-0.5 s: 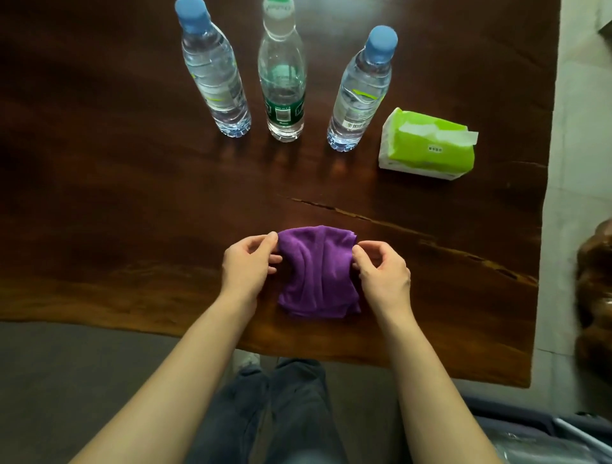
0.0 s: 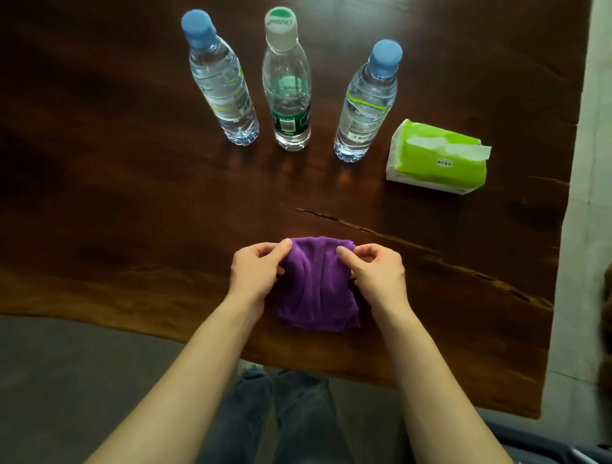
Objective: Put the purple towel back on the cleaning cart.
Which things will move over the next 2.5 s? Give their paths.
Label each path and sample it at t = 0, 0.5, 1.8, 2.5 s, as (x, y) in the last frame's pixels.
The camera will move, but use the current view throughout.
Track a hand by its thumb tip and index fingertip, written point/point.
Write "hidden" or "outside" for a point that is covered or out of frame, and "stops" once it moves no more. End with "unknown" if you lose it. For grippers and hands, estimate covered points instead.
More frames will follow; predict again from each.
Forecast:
left hand: (286, 237)/(287, 247) (269, 261)/(265, 262) unknown
right hand: (340, 245)/(349, 249) (355, 273)/(369, 244) unknown

